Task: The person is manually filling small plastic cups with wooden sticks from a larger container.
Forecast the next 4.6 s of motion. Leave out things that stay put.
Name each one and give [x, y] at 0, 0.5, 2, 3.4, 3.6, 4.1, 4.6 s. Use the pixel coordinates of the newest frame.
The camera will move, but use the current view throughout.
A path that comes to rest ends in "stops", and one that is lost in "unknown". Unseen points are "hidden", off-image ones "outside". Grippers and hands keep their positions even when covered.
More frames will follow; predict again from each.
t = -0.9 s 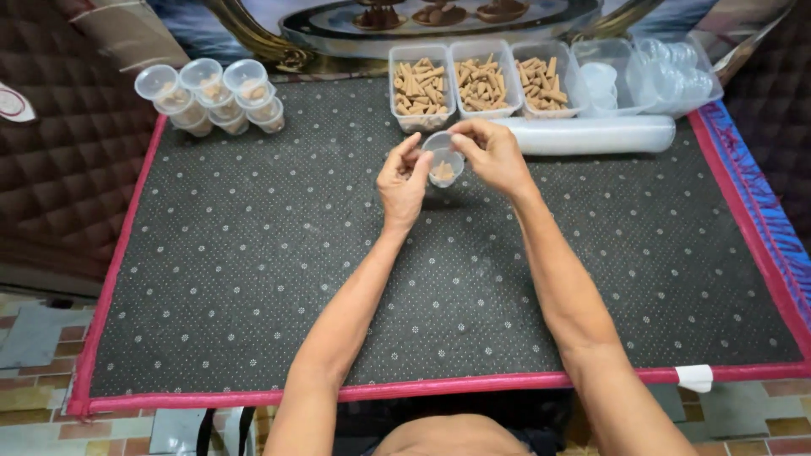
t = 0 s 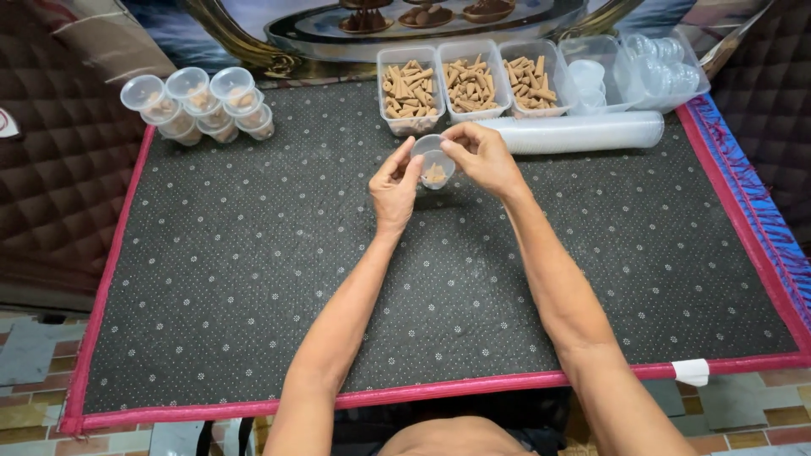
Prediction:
clear round plastic lid: [432, 156] [429, 144] stops

